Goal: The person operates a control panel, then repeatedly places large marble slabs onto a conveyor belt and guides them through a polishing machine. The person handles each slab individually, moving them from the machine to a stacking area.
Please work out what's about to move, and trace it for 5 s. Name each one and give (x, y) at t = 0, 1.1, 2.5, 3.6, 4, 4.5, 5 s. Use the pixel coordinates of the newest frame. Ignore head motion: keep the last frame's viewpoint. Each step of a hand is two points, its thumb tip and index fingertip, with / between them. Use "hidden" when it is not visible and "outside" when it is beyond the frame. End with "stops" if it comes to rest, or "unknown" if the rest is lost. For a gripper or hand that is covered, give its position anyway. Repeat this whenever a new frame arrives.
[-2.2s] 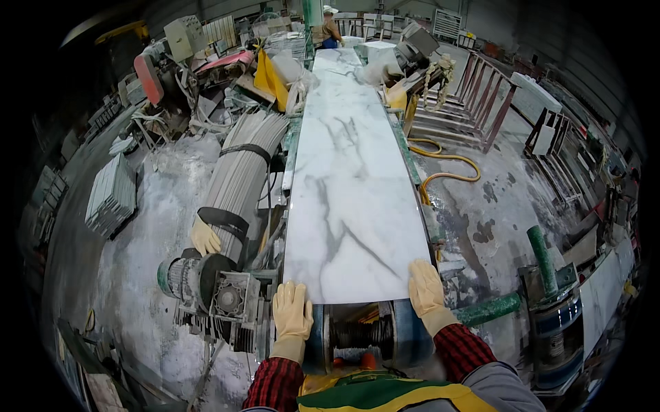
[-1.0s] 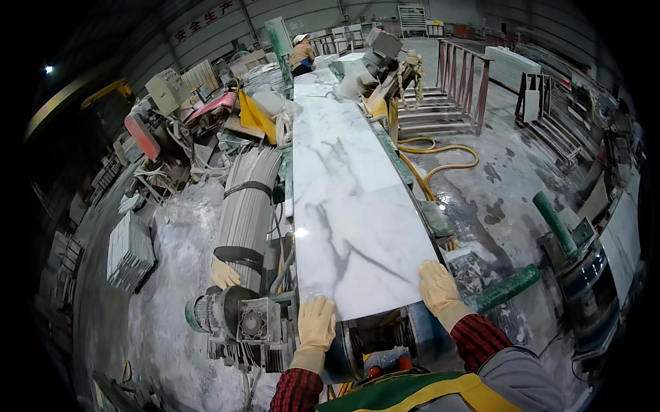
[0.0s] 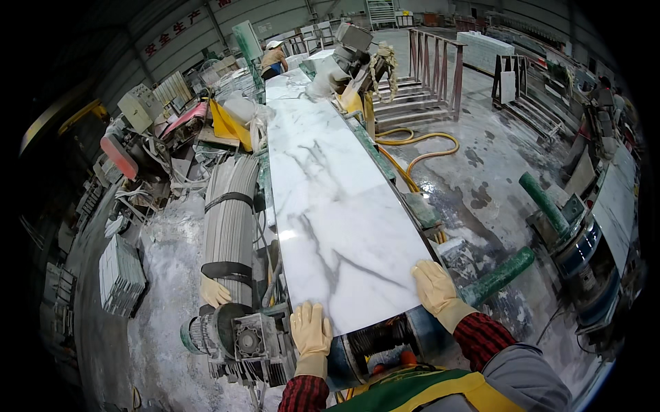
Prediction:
white marble slab with bold forked vein: (349, 254) (351, 262) (356, 269) (356, 272) (350, 280) (363, 269) (373, 286)
left hand: (327, 319)/(318, 306) (329, 327)/(320, 313) (331, 334)/(323, 320) (327, 314)/(318, 296) (323, 317)/(315, 300) (322, 307)/(314, 292) (320, 302)/(313, 288)
right hand: (419, 279)/(416, 271) (423, 287)/(419, 278) (427, 295)/(424, 284) (393, 246)/(390, 231) (383, 227)/(382, 214) (412, 292)/(413, 274) (424, 328)/(430, 311)

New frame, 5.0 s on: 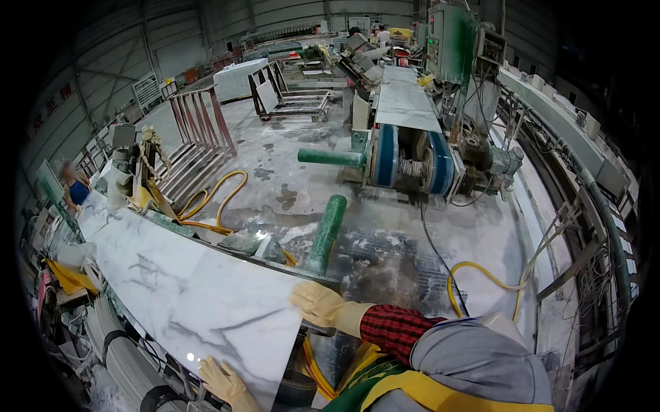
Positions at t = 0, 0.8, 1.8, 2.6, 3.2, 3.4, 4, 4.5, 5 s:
white marble slab with bold forked vein: (239, 319) (242, 321) (281, 341) (280, 334) (326, 224) (373, 189) (411, 197) (408, 170) (407, 159)
left hand: (224, 365)/(210, 359) (239, 371)/(225, 365) (276, 387)/(253, 377) (208, 324)/(202, 336) (223, 263)/(232, 285) (290, 230)/(299, 242) (357, 194)/(353, 205) (363, 169)/(359, 179) (363, 167)/(364, 178)
right hand: (303, 313)/(292, 299) (314, 332)/(315, 331) (355, 345)/(353, 352) (351, 356)/(346, 362) (399, 236)/(391, 232) (430, 192)/(425, 188) (448, 202)/(444, 193) (452, 179)/(446, 170) (448, 188)/(444, 191)

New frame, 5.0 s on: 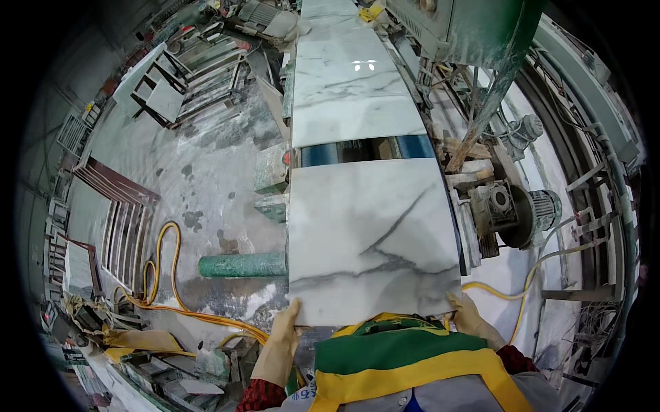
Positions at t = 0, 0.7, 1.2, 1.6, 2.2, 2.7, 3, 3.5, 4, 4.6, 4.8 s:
white marble slab with bold forked vein: (371, 241) (371, 217) (374, 206) (376, 199) (375, 193) (367, 194) (338, 194) (377, 203) (363, 196) (349, 190) (349, 190)
left hand: (297, 297)/(305, 301) (336, 290)/(350, 299) (337, 276)/(352, 287) (337, 272)/(350, 284) (338, 267)/(352, 278) (348, 265)/(359, 283) (348, 282)/(362, 299) (347, 371)/(364, 368) (383, 406)/(390, 399) outside outside
right hand: (446, 300)/(439, 296) (427, 279)/(417, 289) (430, 263)/(419, 273) (428, 257)/(420, 267) (430, 253)/(420, 262) (431, 249)/(426, 270) (395, 242)/(393, 235) (331, 259)/(317, 247) (421, 209)/(408, 200) outside outside

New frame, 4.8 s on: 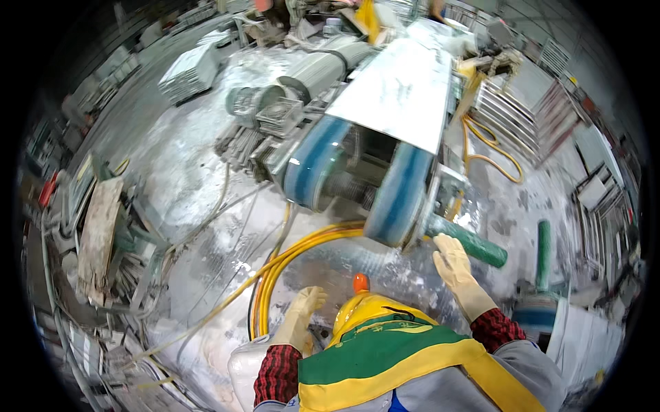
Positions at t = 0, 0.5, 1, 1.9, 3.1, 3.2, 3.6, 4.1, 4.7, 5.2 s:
white marble slab with thin grey streaks: (397, 101) (391, 108) (390, 111) (397, 113) (392, 113) stops
left hand: (318, 285)/(323, 288) (273, 248)/(276, 251) (312, 168)/(308, 145) (338, 148)/(343, 130) (335, 148)/(340, 133) (335, 149)/(340, 134) (334, 150)/(340, 135) (332, 151)/(338, 137) stops
right hand: (439, 253)/(440, 239) (413, 168)/(418, 152) (410, 160)/(420, 149) (417, 161)/(423, 153) (419, 164)/(424, 153) (418, 164)/(424, 153) (418, 167)/(424, 156) (417, 169)/(423, 158) (416, 172)/(423, 161) (415, 174)/(422, 162)

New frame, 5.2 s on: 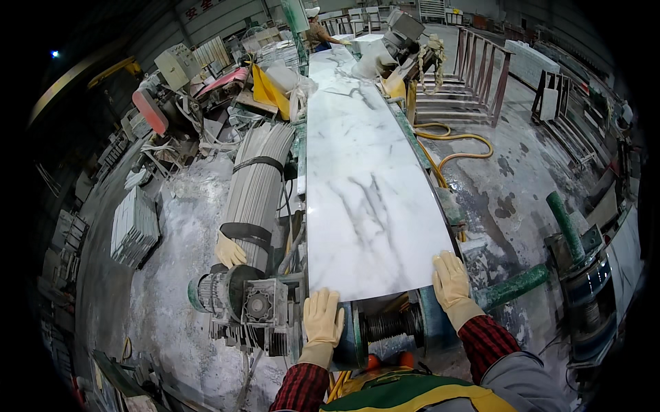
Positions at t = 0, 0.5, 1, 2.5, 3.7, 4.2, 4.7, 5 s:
white marble slab with thin grey streaks: (371, 222) (374, 225) (375, 229) (374, 234) (378, 247) (379, 247) stops
right hand: (437, 274)/(438, 258) (438, 277)/(438, 262) (438, 280)/(439, 266) (440, 282)/(439, 268) (440, 289)/(441, 275) (442, 292)/(442, 279) (442, 296)/(442, 282) (439, 298)/(440, 280)

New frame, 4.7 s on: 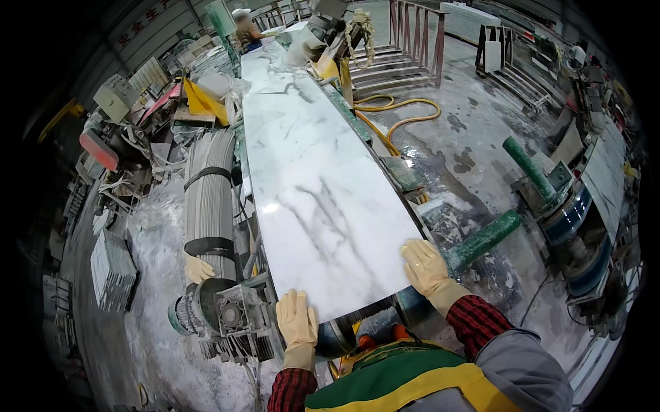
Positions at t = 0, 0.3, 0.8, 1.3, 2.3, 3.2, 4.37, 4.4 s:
white marble slab with thin grey streaks: (332, 235) (331, 235) (335, 237) (333, 238) (338, 246) (344, 250) (345, 256) (345, 257)
left hand: (312, 309)/(303, 293) (313, 309)/(302, 291) (315, 278)/(303, 260) (316, 287)/(303, 268) (316, 280)/(304, 263) (316, 283)/(306, 267) (318, 291)/(308, 274) (318, 291)/(308, 275)
right hand: (408, 264)/(405, 250) (407, 267)/(403, 248) (384, 238)/(382, 217) (365, 202)/(363, 184) (412, 282)/(414, 263) (421, 297)/(424, 278) (425, 307)/(429, 287) (425, 307)/(429, 288)

